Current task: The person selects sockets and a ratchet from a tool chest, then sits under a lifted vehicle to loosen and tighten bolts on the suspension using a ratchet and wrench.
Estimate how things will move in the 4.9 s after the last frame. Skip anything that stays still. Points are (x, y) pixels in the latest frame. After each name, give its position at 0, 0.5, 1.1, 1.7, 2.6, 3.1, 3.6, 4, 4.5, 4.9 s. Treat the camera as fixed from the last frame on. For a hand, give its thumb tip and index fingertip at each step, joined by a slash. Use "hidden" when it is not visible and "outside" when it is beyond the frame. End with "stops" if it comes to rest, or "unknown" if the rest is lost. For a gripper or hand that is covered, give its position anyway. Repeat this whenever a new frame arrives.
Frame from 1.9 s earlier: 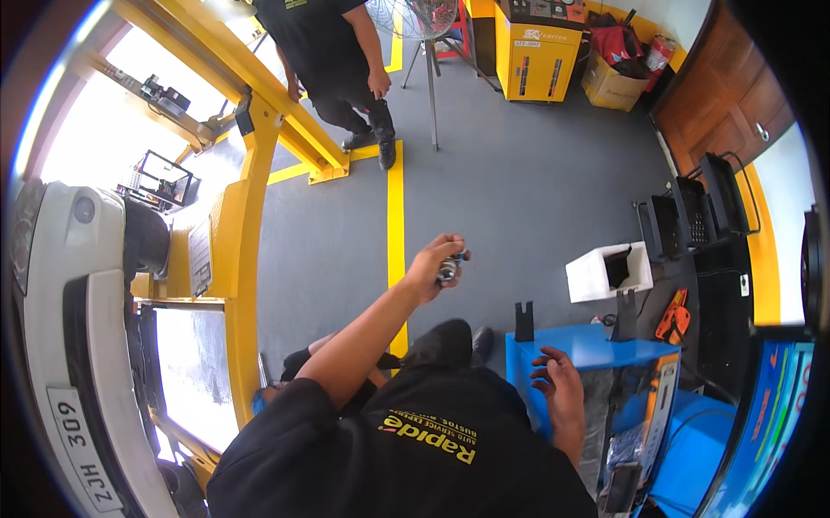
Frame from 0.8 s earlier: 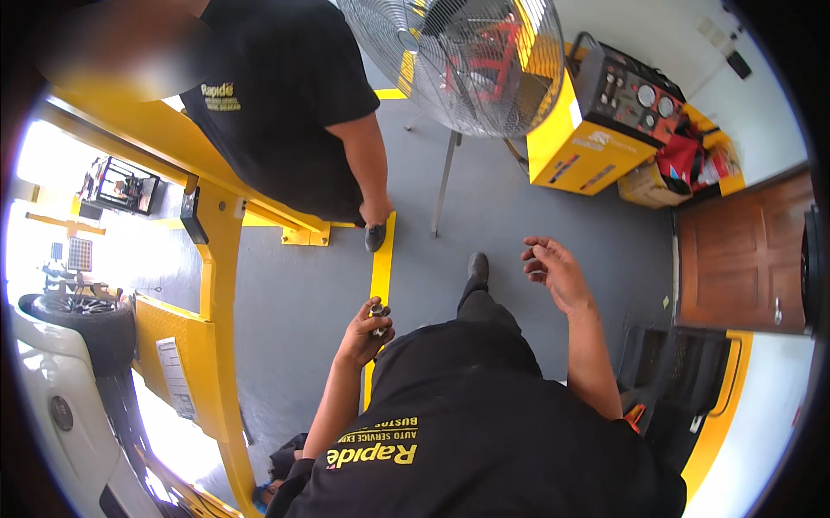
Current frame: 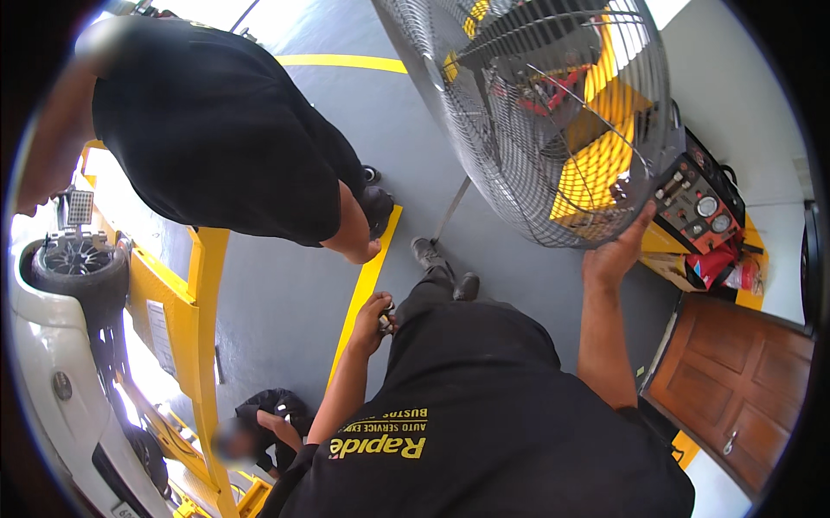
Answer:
handful of chrome sockets: (386, 320) (399, 313) (408, 248) (420, 238) (324, 75) (309, 13) outside (291, 10) outside outside
left hand: (387, 298)/(390, 299) (398, 287)/(401, 284) (385, 217)/(411, 219) (396, 210)/(421, 215) (307, 69)/(316, 64) (309, 1)/(315, 5) outside (298, 6)/(298, 7) outside outside
right hand: (652, 208)/(637, 182) (555, 235)/(552, 233) (491, 254)/(486, 251) (495, 257)/(490, 255) (561, 303)/(560, 305) (458, 124)/(459, 129) (415, 105)/(414, 111) (414, 29)/(410, 34) outside outside

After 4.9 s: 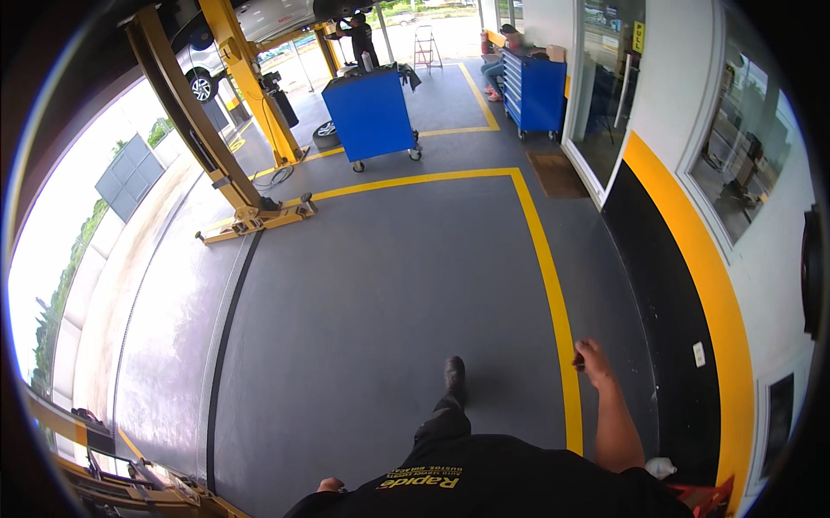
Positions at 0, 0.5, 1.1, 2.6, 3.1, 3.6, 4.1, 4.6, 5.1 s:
handful of chrome sockets: (417, 380) (417, 211) hidden (477, 54) (492, 56) (501, 57) (501, 59) (502, 59) hidden
blue tool drawer with sockets and large ratchet: (512, 60) (512, 60) (512, 60) (499, 68) (492, 73) stops
left hand: (349, 479)/(349, 473) (423, 212)/(420, 212) (409, 174)/(406, 177) (476, 53)/(478, 55) (491, 56)/(493, 56) (501, 58)/(501, 57) (501, 57)/(502, 59) (502, 58)/(503, 59) (489, 52)/(494, 58)
right hand: (580, 342)/(577, 348) (548, 292)/(547, 300) (520, 125)/(520, 129) (494, 69)/(495, 70) (477, 67)/(479, 71) (475, 66)/(476, 69) (483, 59)/(484, 63) (483, 63)/(483, 66) (487, 52)/(490, 52)

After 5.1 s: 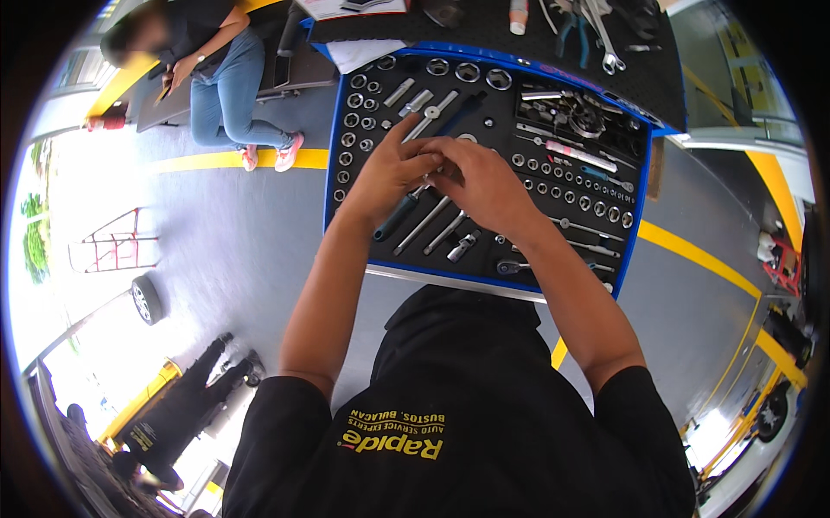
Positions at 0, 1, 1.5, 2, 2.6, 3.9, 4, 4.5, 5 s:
blue tool drawer with sockets and large ratchet: (485, 172) (485, 172) (485, 172) (485, 172) (485, 172) (485, 172) (485, 172) (452, 155) (399, 98)
chrome socket: hidden hidden (362, 130) (319, 156) (355, 130) (342, 239) (338, 251) (327, 329) (367, 430)
left hand: (437, 158)/(420, 125) (347, 215)/(330, 200) (354, 195)/(345, 184) (338, 201)/(330, 190) (342, 201)/(337, 192) (320, 238)/(342, 220) (326, 258)/(337, 237) (338, 329)/(312, 320) (374, 430)/(359, 428)
right hand: (435, 173)/(432, 150) (356, 143)/(351, 135) (363, 138)/(361, 124) (319, 152)/(318, 138) (358, 138)/(356, 123) (354, 244)/(332, 220) (356, 246)/(342, 219) (415, 261)/(404, 245) (413, 154)/(408, 140)

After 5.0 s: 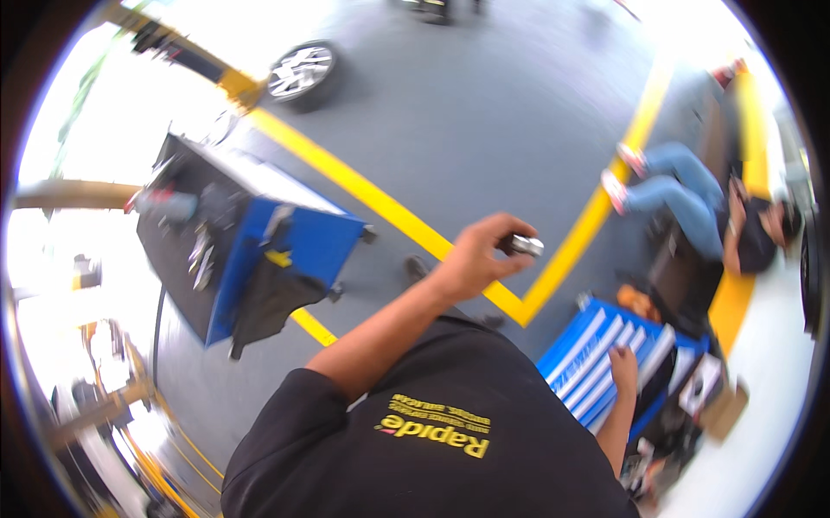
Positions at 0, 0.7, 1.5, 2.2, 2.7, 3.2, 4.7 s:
chrome socket: (525, 246) (276, 267) (264, 202) hidden hidden (232, 176) hidden
blue tool drawer with sockets and extension bars: (240, 171) (240, 171) (244, 153) (260, 142) stops
left hand: (528, 259)/(530, 236) (271, 264)/(269, 249) (270, 190)/(269, 198) (280, 187)/(269, 193) (288, 190)/(278, 194) (247, 159)/(240, 161) (285, 203)/(275, 209)
right hand: (612, 350)/(617, 348) (249, 165)/(255, 175) (277, 112)/(285, 121) (305, 77)/(312, 83) (303, 75)/(310, 82) (308, 74)/(313, 82) (310, 73)/(315, 82)

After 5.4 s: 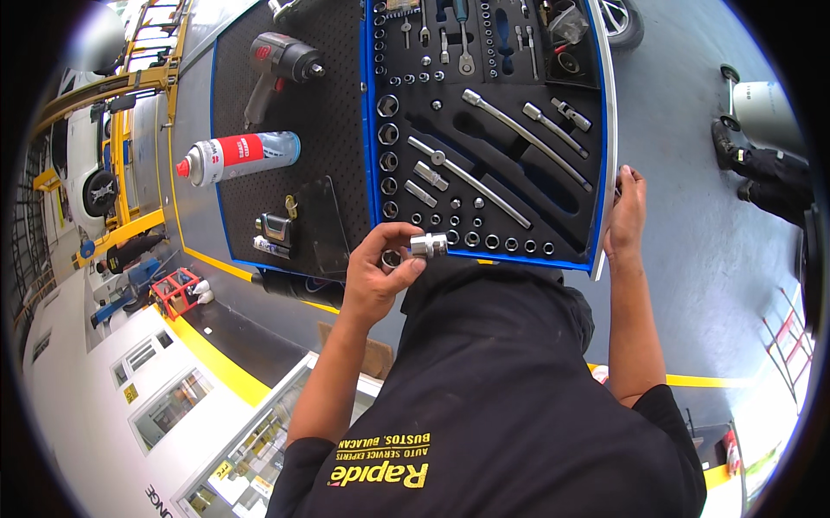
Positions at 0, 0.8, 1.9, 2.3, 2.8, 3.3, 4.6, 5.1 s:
chrome socket: (390, 259) hidden (383, 272) (389, 270) (401, 266) (402, 267) (401, 270) (417, 263)
chrome socket: (429, 243) hidden (418, 256) (424, 256) (435, 256) (437, 255) (410, 239) (406, 232)
chrome socket: (492, 241) (472, 239) (468, 236) (473, 244) (478, 246) (478, 242) (471, 238) (469, 243)
left hand: (424, 261)/(414, 231) (452, 244)/(437, 231) (412, 273)/(404, 243) (417, 270)/(411, 242) (428, 268)/(424, 242) (430, 269)/(426, 243) (383, 240)/(414, 240) (374, 235)/(406, 232)
right hand: (627, 168)/(617, 165) (483, 241)/(476, 231) (476, 228)/(465, 219) (469, 226)/(481, 230) (464, 222)/(485, 246) (465, 222)/(494, 243) (484, 240)/(478, 228) (565, 203)/(567, 191)

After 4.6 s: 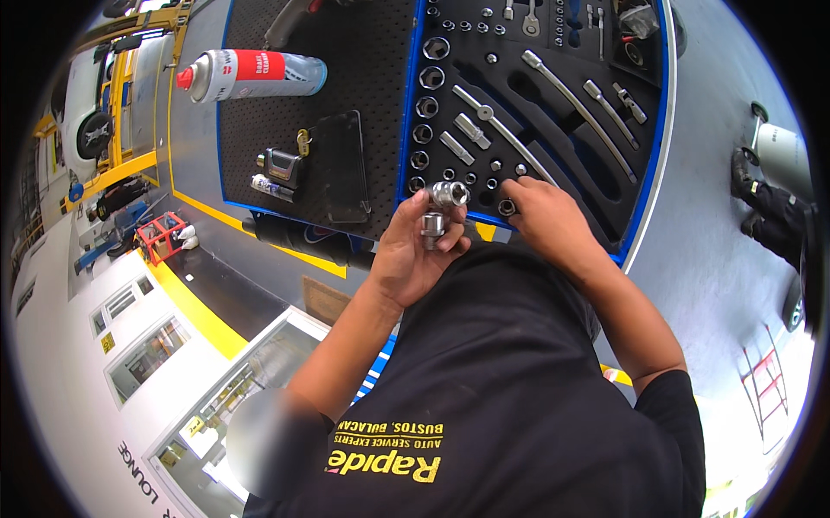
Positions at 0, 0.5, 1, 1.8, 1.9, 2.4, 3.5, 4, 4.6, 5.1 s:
chrome socket: (433, 229) (457, 222) (439, 238) (444, 240) (443, 238) (487, 220) (476, 224) (469, 251) hidden hidden
blue tool drawer with sockets and extension bars: (532, 110) (532, 110) (532, 110) (532, 110) (532, 110) (532, 110) (532, 110) (535, 104) (614, 212) (496, 500)
chrome socket: (449, 194) (450, 186) (459, 202) (450, 204) (449, 205) (481, 187) (478, 151) (504, 184) (595, 295) (479, 459)
left hand: (417, 191)/(452, 197) (412, 182)/(450, 185) (435, 203)/(440, 201) (425, 205)/(441, 206) (423, 205)/(440, 204) (445, 183)/(476, 183) (452, 155)/(467, 152) (495, 203)/(487, 161) (591, 316)/(578, 277) (484, 466)/(471, 453)
right hand: (517, 211)/(513, 197) (613, 189)/(614, 178) (613, 192)/(615, 186) (613, 193)/(614, 185) (601, 201)/(603, 191) (498, 225)/(509, 206) (510, 234)/(513, 194) (605, 206)/(608, 195) (626, 203)/(614, 193) (501, 369)/(493, 367)

